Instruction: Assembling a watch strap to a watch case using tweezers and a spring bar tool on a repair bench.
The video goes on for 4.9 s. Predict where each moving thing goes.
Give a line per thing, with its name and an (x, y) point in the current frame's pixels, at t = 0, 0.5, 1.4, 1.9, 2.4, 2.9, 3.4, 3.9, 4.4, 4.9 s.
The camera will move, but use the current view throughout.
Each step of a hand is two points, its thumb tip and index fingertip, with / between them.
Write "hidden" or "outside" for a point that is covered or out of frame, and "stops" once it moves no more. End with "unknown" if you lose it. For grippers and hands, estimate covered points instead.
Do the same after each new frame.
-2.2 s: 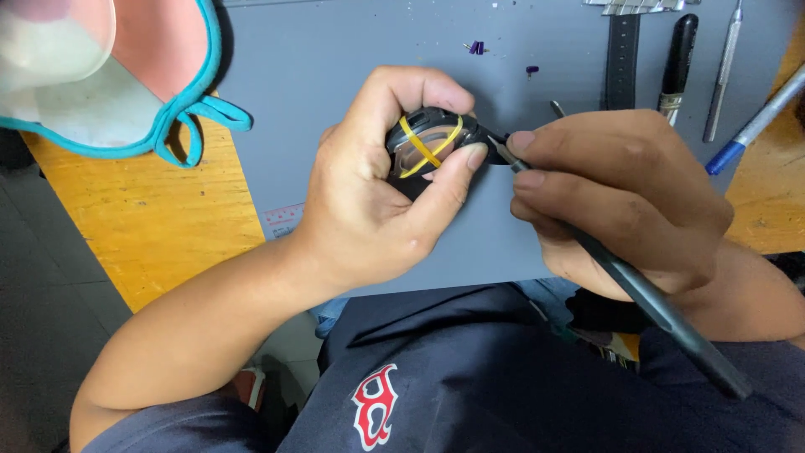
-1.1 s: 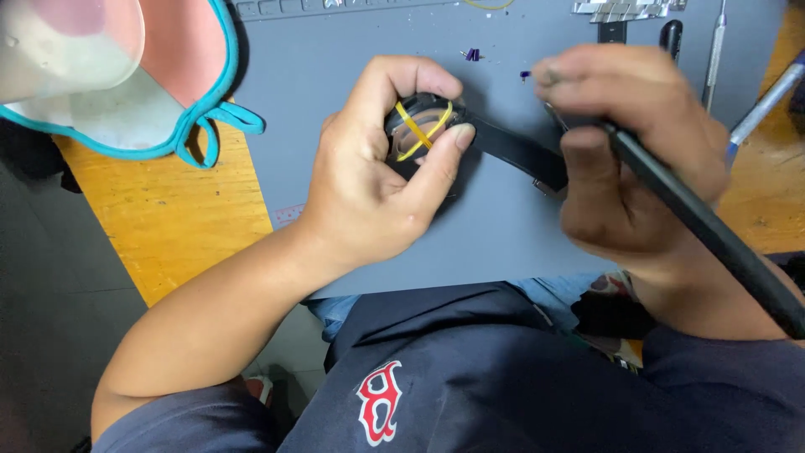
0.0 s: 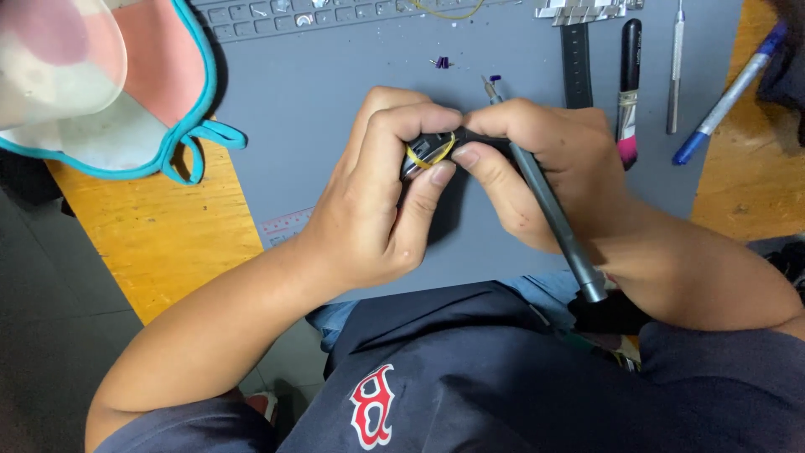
black watch case with yellow rubber bands: (429, 154) (436, 165) (438, 169) (422, 159) (432, 163) (431, 152) (426, 154) (432, 142) (425, 149) (420, 149)
curved black watch strap: (496, 143) (498, 149) (492, 155) (492, 152) (495, 145) (491, 146) (502, 139) (510, 137) (518, 148) (517, 151)
dark gray pen-shaped spring bar tool: (542, 191) (548, 201) (525, 203) (531, 201) (559, 192) (522, 198) (572, 189) (586, 181) (596, 191) (592, 196)
left hand: (441, 163)/(447, 120) (448, 173)/(456, 135) (449, 175)/(460, 140) (438, 169)/(442, 120) (446, 171)/(457, 129) (446, 159)/(451, 116) (447, 162)/(451, 116) (452, 152)/(460, 106) (446, 155)/(448, 111) (439, 158)/(442, 110)
right hand: (464, 144)/(466, 135) (469, 149)/(481, 161) (476, 149)/(491, 163) (472, 152)/(484, 163) (468, 152)/(495, 168) (477, 138)/(483, 155) (473, 147)/(488, 161) (474, 146)/(484, 150) (475, 152)/(489, 165) (476, 152)/(489, 169)

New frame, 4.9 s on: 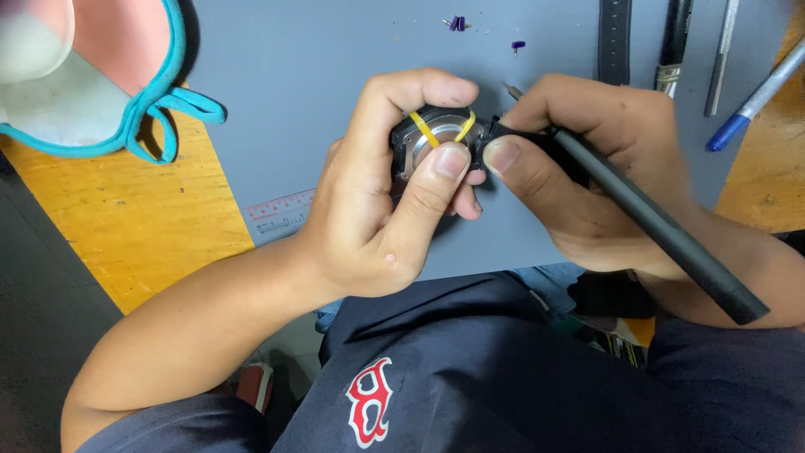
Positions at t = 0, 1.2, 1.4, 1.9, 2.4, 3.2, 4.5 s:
black watch case with yellow rubber bands: (430, 141) (460, 173) (451, 166) (437, 136) (438, 143) (460, 166) (423, 119)
curved black watch strap: (546, 146) (546, 144) (558, 148) (558, 149) (555, 160) (543, 134) (515, 144)
dark gray pen-shaped spring bar tool: (631, 201) (637, 196) (658, 202) (641, 188) (642, 210) (628, 177) (611, 192)
left hand: (453, 153)/(458, 92) (472, 178)/(483, 138) (463, 177)/(465, 119) (456, 137)/(461, 92) (455, 148)/(465, 95) (473, 172)/(483, 134) (467, 117)/(458, 82)
right hand: (494, 144)/(508, 163) (501, 152)/(524, 173) (505, 148)/(530, 181) (499, 138)/(514, 172) (499, 159)/(515, 182) (491, 139)/(518, 169) (523, 163)/(534, 152)

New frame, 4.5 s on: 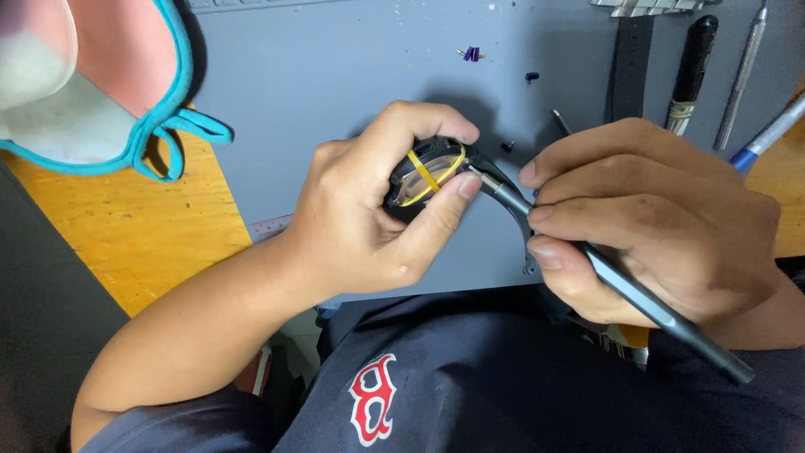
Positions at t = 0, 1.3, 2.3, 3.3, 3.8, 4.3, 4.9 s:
black watch case with yellow rubber bands: (429, 176) (424, 183) (431, 183) (426, 179) (420, 195) (444, 186) (444, 194)
curved black watch strap: (518, 209) (509, 219) (516, 220) (524, 210) (550, 211) (571, 200) (556, 206)
dark gray pen-shaped spring bar tool: (608, 272) (597, 279) (611, 277) (675, 217) (552, 221) (571, 222) (557, 221)
left hand: (472, 177)/(465, 144) (466, 193)/(465, 159) (476, 193)/(471, 163) (471, 184)/(460, 148) (472, 201)/(457, 147) (460, 209)/(472, 131) (466, 214)/(468, 137)
right hand: (524, 232)/(536, 220) (537, 215)/(529, 224) (538, 223)/(521, 233) (721, 289)/(610, 191) (499, 211)/(504, 172) (510, 175)/(519, 183) (509, 170)/(520, 185)

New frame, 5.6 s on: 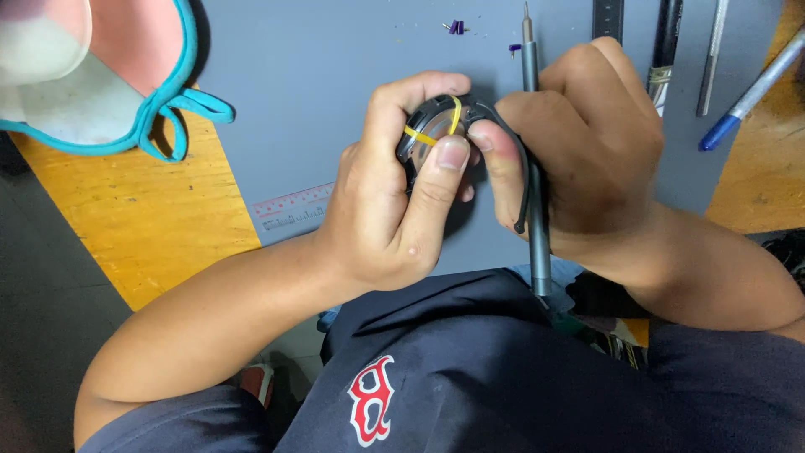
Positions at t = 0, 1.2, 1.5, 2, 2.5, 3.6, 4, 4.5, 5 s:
black watch case with yellow rubber bands: (434, 133) (423, 145) (424, 141) (421, 136) (436, 120) (457, 125) (444, 123) (448, 121) (449, 129)
curved black watch strap: (519, 151) (557, 151) (561, 150) (540, 158) (549, 121) (571, 117) (573, 111) (572, 113) (567, 124)
dark gray pen-shaped spring bar tool: (535, 154) (552, 169) (553, 169) (541, 166) (557, 138) (584, 143) (600, 143) (593, 140) (580, 144)
left hand: (452, 145)/(451, 86) (430, 159)/(447, 96) (435, 151)/(453, 88) (433, 141)/(452, 85) (459, 127)/(466, 62) (471, 138)/(473, 82) (463, 124)/(473, 88) (466, 126)/(479, 90) (470, 132)/(478, 93)
right hand: (497, 121)/(510, 125) (493, 140)/(500, 145) (498, 134)/(509, 139) (488, 136)/(506, 136) (496, 108)/(505, 96) (507, 98)/(513, 121) (501, 101)/(516, 131) (507, 96)/(513, 117) (506, 110)/(519, 117)

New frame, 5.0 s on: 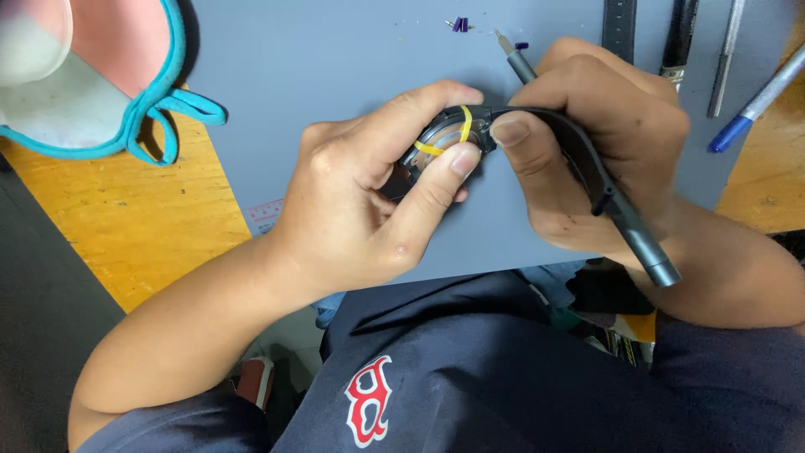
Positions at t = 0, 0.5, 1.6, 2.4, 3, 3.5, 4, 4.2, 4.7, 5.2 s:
black watch case with yellow rubber bands: (445, 142) (431, 139) (441, 159) (442, 166) (439, 165) (428, 179) (423, 168) (405, 168) (449, 220) (337, 144)
curved black watch strap: (570, 138) (546, 127) (543, 174) (562, 173) (572, 163) (635, 106) (610, 140) (615, 148) (541, 191) (412, 145)
dark gray pen-shaped spring bar tool: (584, 159) (558, 146) (551, 178) (569, 188) (557, 156) (603, 118) (613, 120) (621, 127) (564, 156) (522, 127)
left hand: (468, 146)/(476, 104) (456, 143)/(470, 125) (467, 165)/(460, 163) (460, 179)/(466, 150) (465, 172)/(473, 153) (434, 168)/(480, 181) (423, 159)/(475, 167) (402, 151)/(461, 174) (459, 231)/(504, 204) (347, 139)/(407, 115)
right hand: (505, 122)/(519, 126) (489, 128)/(498, 111) (493, 145)/(502, 140) (506, 156)/(500, 156) (519, 143)/(513, 139) (552, 104)/(512, 119) (540, 134)/(541, 93) (546, 134)/(566, 93) (481, 159)/(524, 142) (568, 129)/(508, 116)

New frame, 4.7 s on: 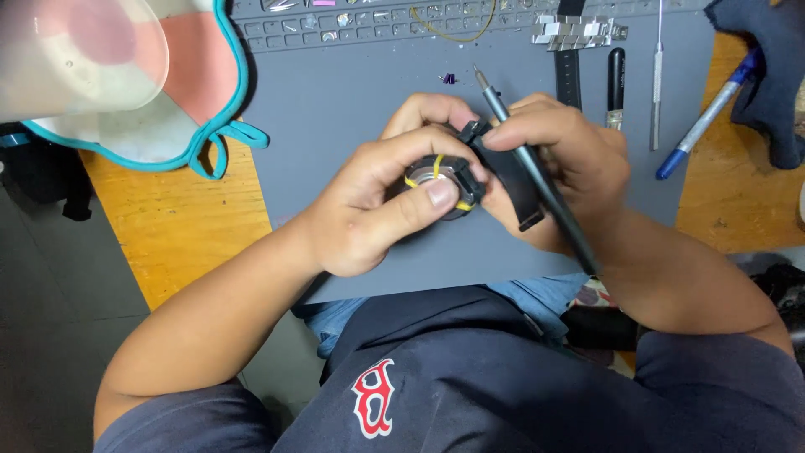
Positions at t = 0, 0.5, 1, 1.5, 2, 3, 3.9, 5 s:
black watch case with yellow rubber bands: (440, 187) (367, 130) (400, 145) (435, 166) (434, 155) (443, 159) stops
curved black watch strap: (506, 172) (416, 132) (445, 146) (473, 176) (482, 163) (525, 130) (510, 135) (478, 137)
dark gray pen-shaped spring bar tool: (535, 171) (503, 153) stops
left hand: (447, 190)/(480, 180) (375, 123)/(412, 116) (420, 141)/(440, 124) (437, 164)/(473, 159) (435, 152)/(476, 149) (461, 162)/(475, 156) (448, 141)/(479, 136) (454, 148)/(456, 147)
right hand: (465, 158)/(493, 142) (530, 142)/(485, 132) (541, 140)/(487, 134) (486, 185)/(487, 135) (472, 164)/(474, 111) (490, 136)/(499, 117) (477, 137)/(492, 112) (491, 140)/(513, 88)

